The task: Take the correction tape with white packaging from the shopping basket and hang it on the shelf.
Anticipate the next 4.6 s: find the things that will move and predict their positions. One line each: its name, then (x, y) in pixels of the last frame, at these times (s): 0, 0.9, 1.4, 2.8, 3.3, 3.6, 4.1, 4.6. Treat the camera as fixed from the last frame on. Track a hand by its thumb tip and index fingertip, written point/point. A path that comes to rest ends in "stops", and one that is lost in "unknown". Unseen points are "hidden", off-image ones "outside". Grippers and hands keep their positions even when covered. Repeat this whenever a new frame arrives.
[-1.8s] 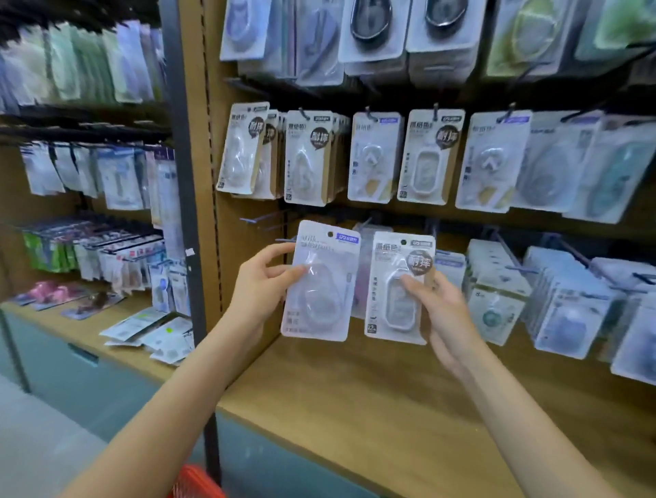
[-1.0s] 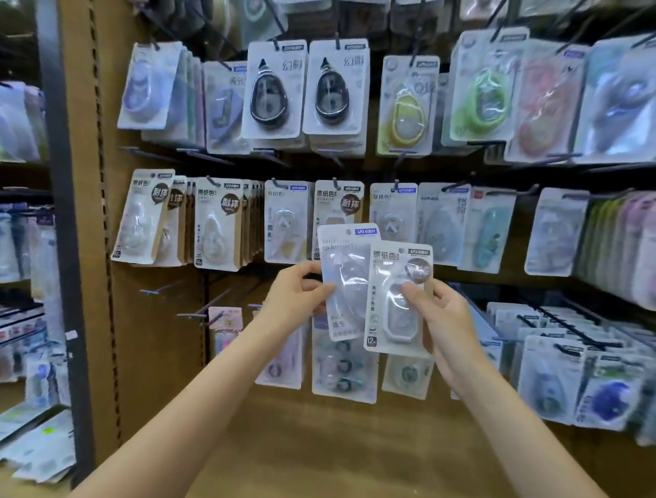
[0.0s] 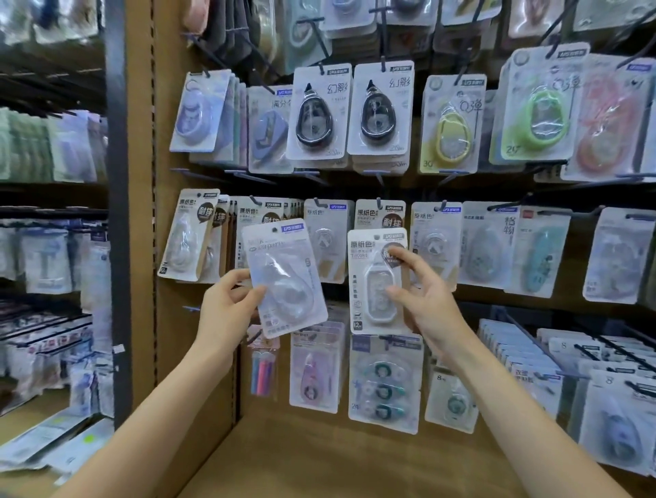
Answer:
white correction tape pack with brown badge: (379, 281) (375, 237) (385, 244) (377, 242) stops
white Milk correction tape pack: (284, 277) (273, 283) (289, 284) outside (637, 256) (611, 260) stops
left hand: (264, 282)/(263, 270) (247, 283)/(247, 272) (263, 283)/(263, 272) outside (589, 340)/(598, 305) (392, 389)/(401, 370) outside outside
right hand: (381, 290)/(383, 249) (377, 234)/(386, 192) (382, 241)/(387, 201) outside outside (466, 336)/(456, 323) outside outside

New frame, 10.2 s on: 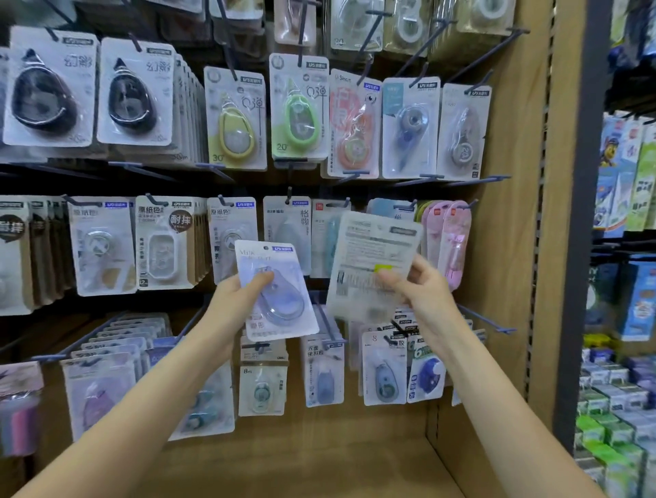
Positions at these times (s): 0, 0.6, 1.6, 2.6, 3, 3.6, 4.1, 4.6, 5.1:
pink gradient correction tape pack: (373, 268) (326, 279) (441, 243) (430, 246) (406, 242) (381, 232) stops
blue Milk correction tape pack: (276, 291) (285, 242) (321, 311) (318, 306) (315, 299) (391, 279) (418, 242) (428, 240) (417, 247)
left hand: (272, 271)/(278, 273) (311, 283)/(308, 265) (304, 289)/(314, 302) (300, 287)/(312, 298) (296, 279)/(310, 286) (356, 302)/(361, 275) (390, 297)/(389, 255) (392, 287)/(407, 260) (392, 281)/(398, 261)
right hand: (377, 275)/(380, 256) (370, 259)/(361, 235) (453, 263)/(456, 253) (438, 259)/(456, 241) (410, 260)/(439, 251) (400, 268)/(423, 235) (419, 234)/(429, 208) (429, 231)/(428, 196) (416, 238)/(421, 207)

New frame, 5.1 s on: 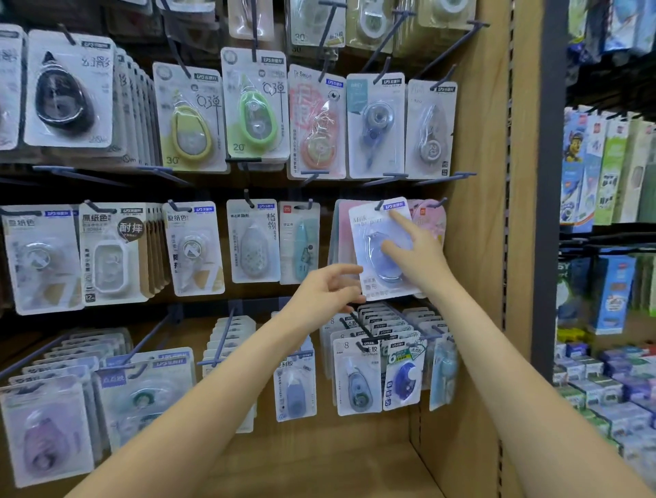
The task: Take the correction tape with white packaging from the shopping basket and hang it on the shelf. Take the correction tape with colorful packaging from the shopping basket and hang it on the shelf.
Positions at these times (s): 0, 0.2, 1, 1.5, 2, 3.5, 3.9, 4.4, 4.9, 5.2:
blue Milk correction tape pack: (385, 249) (371, 244) hidden hidden hidden hidden hidden hidden hidden (345, 249)
left hand: (358, 286)/(365, 264) (337, 296)/(346, 276) unknown
right hand: (383, 239)/(389, 206) (376, 245)/(380, 219) outside unknown

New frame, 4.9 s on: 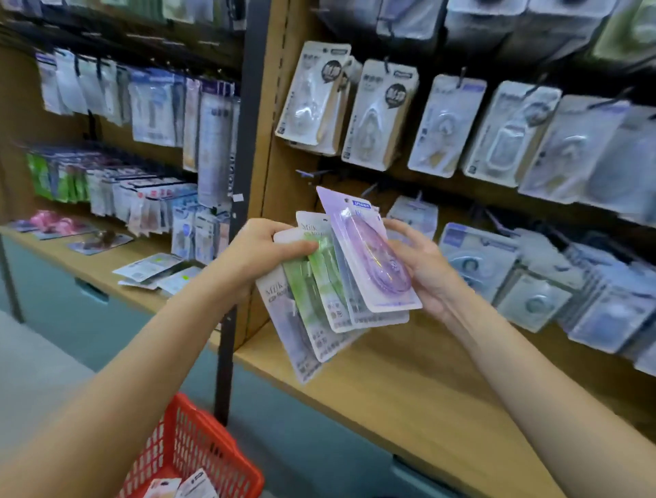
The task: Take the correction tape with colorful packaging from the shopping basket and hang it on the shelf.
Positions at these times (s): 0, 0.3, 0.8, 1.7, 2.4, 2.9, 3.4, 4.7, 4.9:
purple correction tape pack: (369, 249) (550, 249) outside outside outside outside outside outside outside
blue Milk correction tape pack: (361, 298) (500, 293) outside outside outside outside outside outside outside
green Milk correction tape pack: (328, 277) (480, 283) outside outside outside outside outside outside outside
green Milk correction tape pack: (309, 303) (477, 285) outside outside outside outside outside outside outside
white Milk correction tape pack: (287, 323) (435, 301) (612, 293) (647, 289) outside outside outside outside outside
left hand: (317, 247)/(315, 251) (497, 217)/(481, 237) outside outside outside outside outside outside outside
right hand: (373, 243)/(374, 223) (535, 240)/(522, 229) outside outside outside outside outside outside outside

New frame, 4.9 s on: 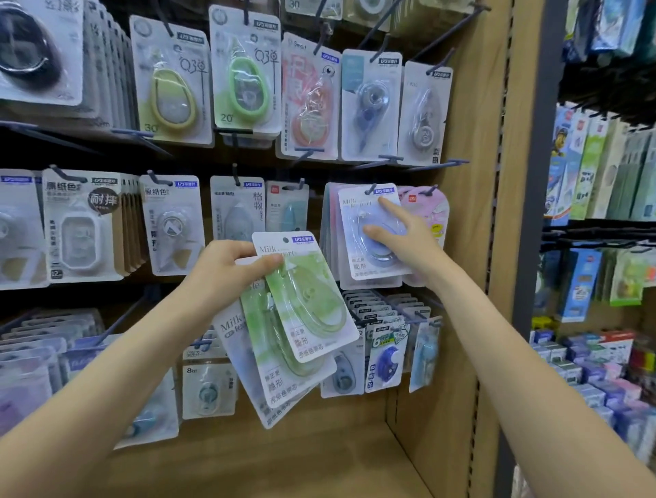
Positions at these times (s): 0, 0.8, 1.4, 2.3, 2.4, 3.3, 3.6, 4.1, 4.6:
blue Milk correction tape pack: (373, 231) (345, 232) hidden hidden hidden hidden hidden hidden hidden
green Milk correction tape pack: (305, 296) (383, 235) (356, 225) hidden hidden (342, 236) hidden hidden hidden
green Milk correction tape pack: (279, 347) (294, 335) (285, 336) (356, 245) (376, 232) (371, 232) (379, 213) (379, 213) hidden
white Milk correction tape pack: (244, 359) (243, 359) (241, 365) (309, 284) (300, 280) (303, 278) (347, 268) (379, 232) (363, 230)
left hand: (283, 251)/(286, 257) (290, 267)/(286, 271) (284, 272)/(277, 278) (298, 262)/(301, 264) (278, 259)/(282, 262) (278, 258)/(281, 260) (319, 260)/(320, 230) (348, 283)/(354, 247) (321, 279)/(321, 253)
right hand: (365, 220)/(379, 192) (375, 228)/(400, 198) (345, 217)/(360, 194) (352, 241)/(370, 219) (366, 228)/(400, 192) (370, 237)/(381, 215) (333, 284)/(352, 233) (374, 227)/(382, 199) (353, 252)/(371, 209)

